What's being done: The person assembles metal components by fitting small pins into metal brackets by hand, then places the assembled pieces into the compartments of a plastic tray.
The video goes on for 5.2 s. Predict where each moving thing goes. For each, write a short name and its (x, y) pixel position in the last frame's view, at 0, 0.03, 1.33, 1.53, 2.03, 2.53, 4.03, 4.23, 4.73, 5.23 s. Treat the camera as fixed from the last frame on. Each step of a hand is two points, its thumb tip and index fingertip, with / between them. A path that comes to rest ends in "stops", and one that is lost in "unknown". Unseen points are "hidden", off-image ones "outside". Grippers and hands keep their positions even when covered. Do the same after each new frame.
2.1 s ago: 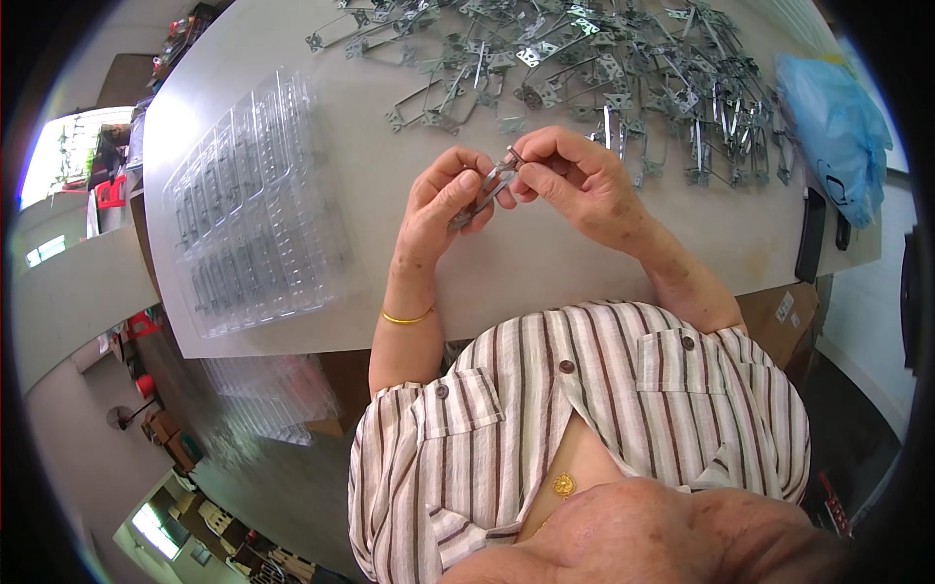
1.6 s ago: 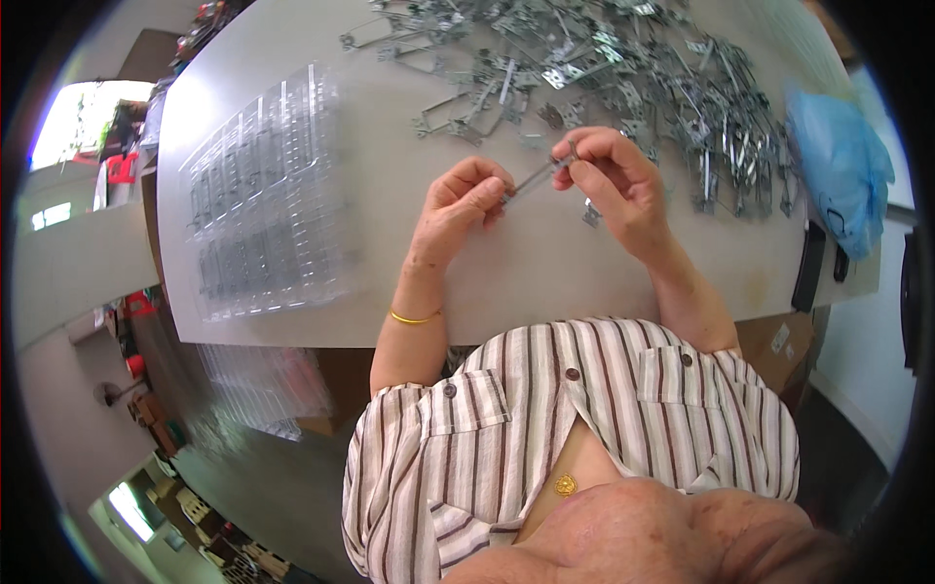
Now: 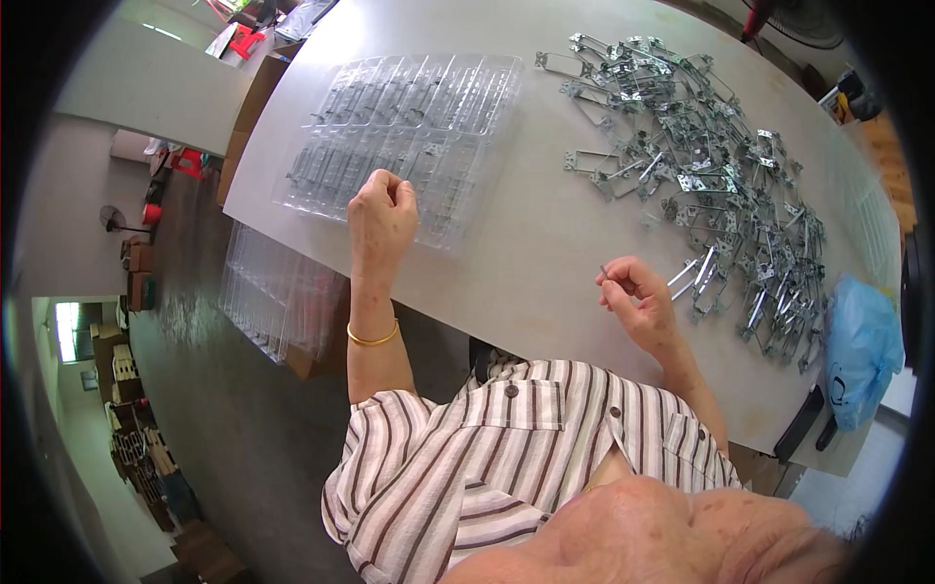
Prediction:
rectangular metal bracket: hidden hidden hidden hidden (620, 161) (633, 191) (610, 246) (609, 241) (618, 251) (616, 256)
small metal pin: (603, 270) (603, 270) (578, 293) (571, 309) (571, 310) (581, 290) (645, 236) (642, 237) (640, 242) (675, 234)
left hand: (405, 180)/(399, 194) (405, 180)/(399, 193) (570, 197)/(560, 199) (608, 191)/(598, 190) (609, 174)/(601, 173) (610, 202)/(605, 205) (612, 220)/(627, 248) (613, 225)/(621, 246) (620, 258)/(618, 255) (618, 256)/(620, 271)
right hand: (609, 286)/(610, 282) (608, 286)/(609, 282) (590, 307)/(592, 303) (585, 322)/(587, 318) (583, 327)/(584, 323) (592, 310)/(592, 306) (648, 251)/(653, 250) (649, 254)/(651, 250) (648, 250)/(640, 254) (672, 245)/(667, 252)

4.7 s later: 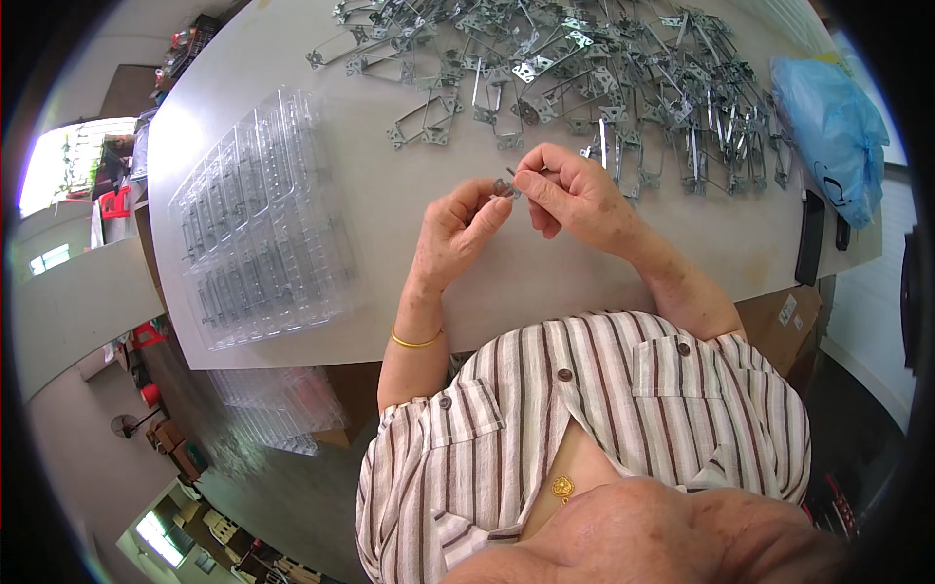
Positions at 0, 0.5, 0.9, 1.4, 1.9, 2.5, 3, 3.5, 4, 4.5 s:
rectangular metal bracket: (497, 194) (499, 199) (474, 199) (475, 192) (493, 195) (489, 197) (487, 188) (480, 188) (485, 198) (471, 196)
small metal pin: (511, 172) (544, 140) (508, 171) (509, 176) (513, 173) (535, 146) (505, 181) (518, 171) (522, 162) (511, 169)
left hand: (503, 200)/(504, 193) (497, 201)/(516, 208) (457, 177)/(494, 187) (470, 189)/(489, 189) (487, 199)/(505, 197) (478, 194)/(503, 201) (479, 189)/(495, 195) (473, 184)/(494, 188) (436, 220)/(476, 149) (457, 224)/(457, 163)
right hand: (524, 177)/(522, 182) (547, 154)/(548, 162) (525, 188)/(527, 189) (526, 189)/(529, 186) (532, 196)/(521, 189) (540, 160)/(541, 167) (520, 193)/(518, 197) (533, 189)/(537, 189) (533, 176)/(529, 172) (522, 177)/(521, 186)

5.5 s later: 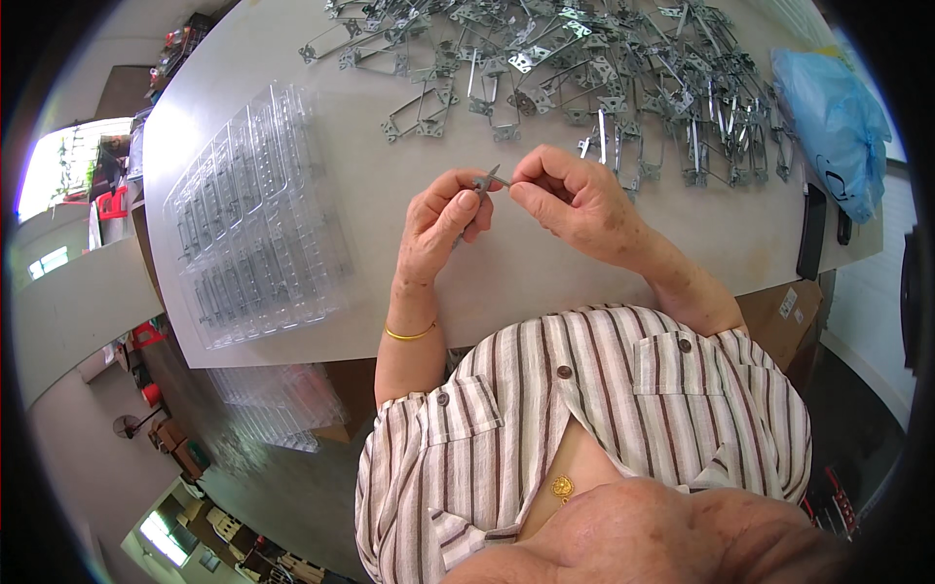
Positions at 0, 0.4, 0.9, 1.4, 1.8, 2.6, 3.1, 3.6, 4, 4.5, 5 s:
rectangular metal bracket: (476, 200) (480, 192) (499, 208) (502, 211) (468, 208) (498, 202) (517, 220) (476, 205) (486, 198) (501, 191) (497, 174)
small metal pin: (503, 181) (502, 183) (507, 192) (541, 141) (503, 170) (498, 177) (524, 151) (504, 183) (501, 178) (524, 154) (532, 133)
left hand: (470, 190)/(494, 184) (473, 192)/(491, 186) (511, 218)/(511, 203) (498, 216)/(511, 210) (460, 190)/(492, 188) (491, 212)/(501, 202) (510, 227)/(521, 225) (473, 182)/(497, 184) (498, 205)/(498, 192) (518, 192)/(512, 179) (429, 163)/(447, 148)
right hand: (521, 193)/(522, 196) (517, 194)/(516, 178) (516, 197)/(517, 202) (542, 148)/(542, 162) (516, 188)/(520, 187) (524, 191)/(522, 190) (529, 174)/(535, 182) (521, 196)/(523, 197) (517, 190)/(515, 201) (536, 170)/(528, 165) (543, 150)/(537, 150)

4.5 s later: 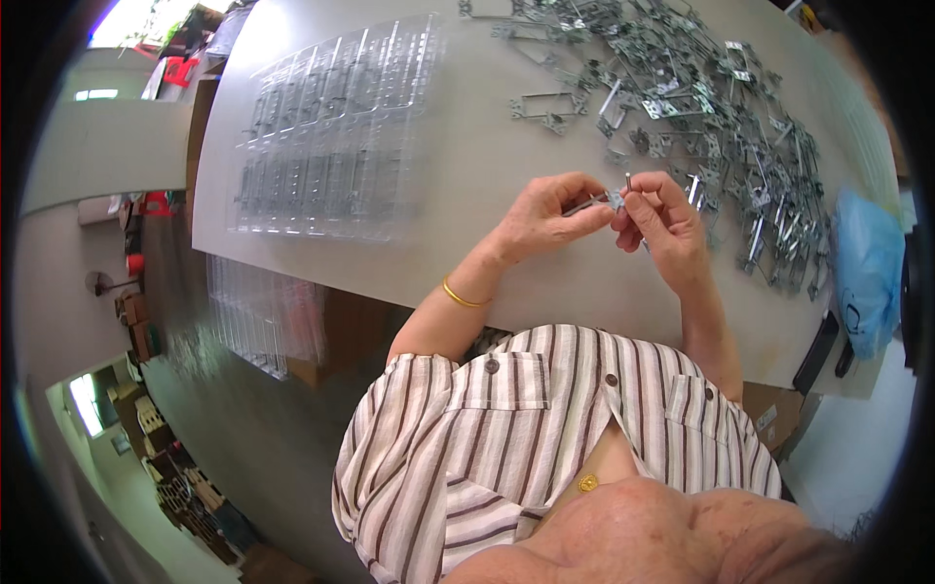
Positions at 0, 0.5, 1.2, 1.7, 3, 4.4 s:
rectangular metal bracket: (593, 203) (600, 186) (545, 197) (369, 77) (379, 75) hidden
small metal pin: (628, 181) (643, 167) (637, 174) (563, 213) (557, 226) (533, 243)
left hand: (606, 211)/(602, 199) (550, 150)/(566, 146) (521, 202)/(516, 201) (360, 77)/(353, 86) (371, 93)/(375, 87) (523, 59)/(533, 39)
right hand: (633, 198)/(627, 192) (646, 184)/(639, 183) (638, 191)/(631, 184) (573, 224)/(572, 224) (568, 236)/(567, 236) (548, 255)/(548, 255)

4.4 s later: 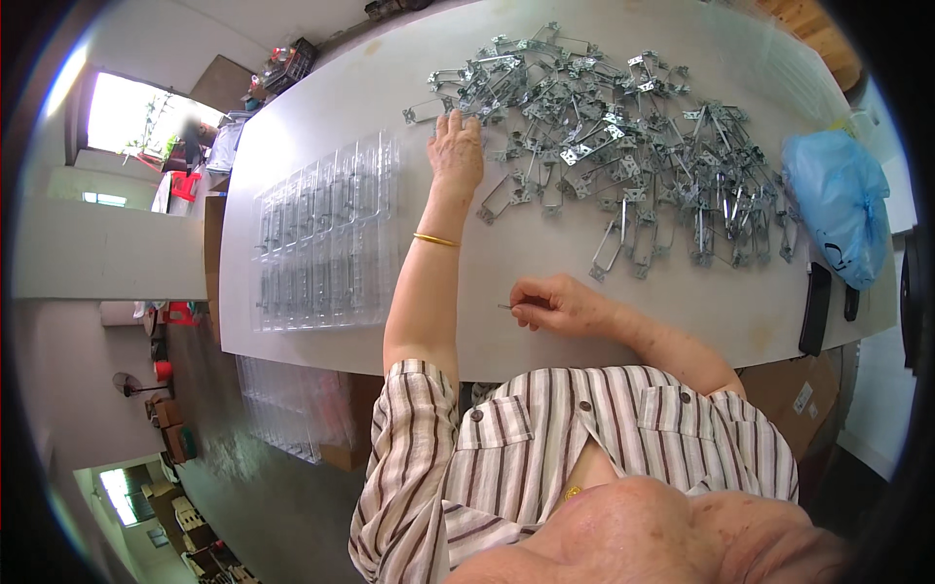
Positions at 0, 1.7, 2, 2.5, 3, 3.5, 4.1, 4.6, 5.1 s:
rectangular metal bracket: (465, 121) (496, 232) (495, 232) (507, 218) (525, 245) (488, 238) (495, 239) (494, 235) (536, 253)
small metal pin: (504, 305) (533, 208) (532, 212) (545, 219) (543, 220) (541, 221) (543, 226) (543, 224) hidden
left hand: (467, 145)/(471, 123) (498, 205)/(513, 199) (502, 214)/(515, 200) (526, 232)/(527, 209) (553, 262)/(556, 233) (499, 219)/(513, 214) (506, 228)/(518, 218) (512, 235)/(516, 221) (542, 262)/(547, 247)
right hand: (519, 313)/(520, 312) (548, 212)/(549, 206) (545, 216)/(548, 211) (546, 227)/(548, 213) (557, 228)/(569, 231) (554, 235)/(555, 227) (560, 238)/(559, 234) (559, 234)/(559, 221) (559, 228)/(562, 241)

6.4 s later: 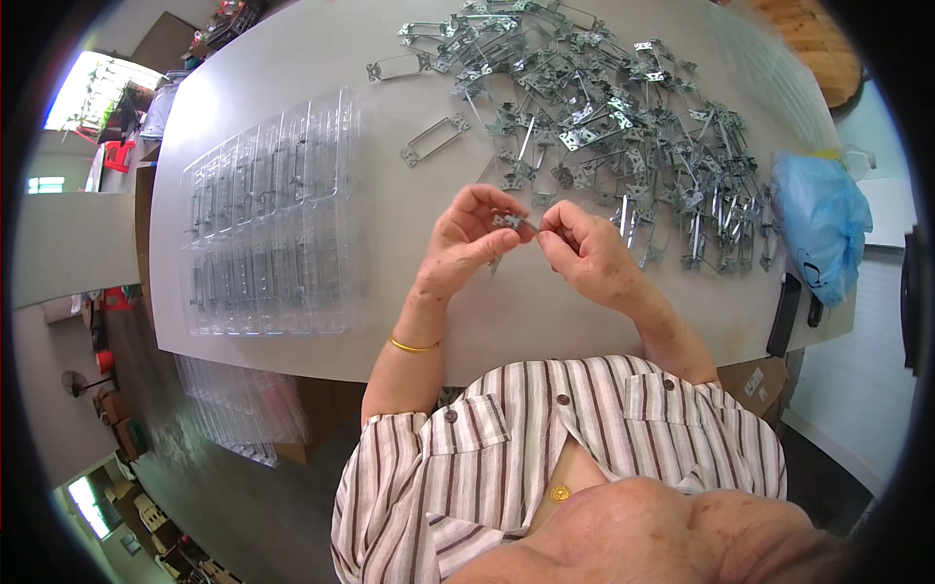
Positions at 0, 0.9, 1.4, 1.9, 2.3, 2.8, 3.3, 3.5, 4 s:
rectangular metal bracket: (505, 237) (506, 204) (512, 249) (510, 225) (510, 219) (532, 229) (543, 247) (543, 249) (501, 221)
small metal pin: (532, 226) (548, 195) (540, 237) (550, 198) (548, 202) (545, 213) (544, 207) (544, 204) (543, 198)
left hand: (515, 236)/(510, 201) (466, 224)/(463, 173) (502, 218)/(520, 237) (498, 211)/(510, 223) (504, 216)/(515, 221) (522, 239)/(526, 240) (530, 254)/(531, 254) (530, 250)/(533, 256) (485, 203)/(496, 216)
right hand: (549, 237)/(548, 236) (554, 208)/(550, 205) (557, 242)/(560, 233) (568, 211)/(568, 207) (565, 215)/(567, 211) (556, 215)/(550, 216) (561, 209)/(564, 220) (573, 196)/(574, 203) (555, 215)/(555, 215)

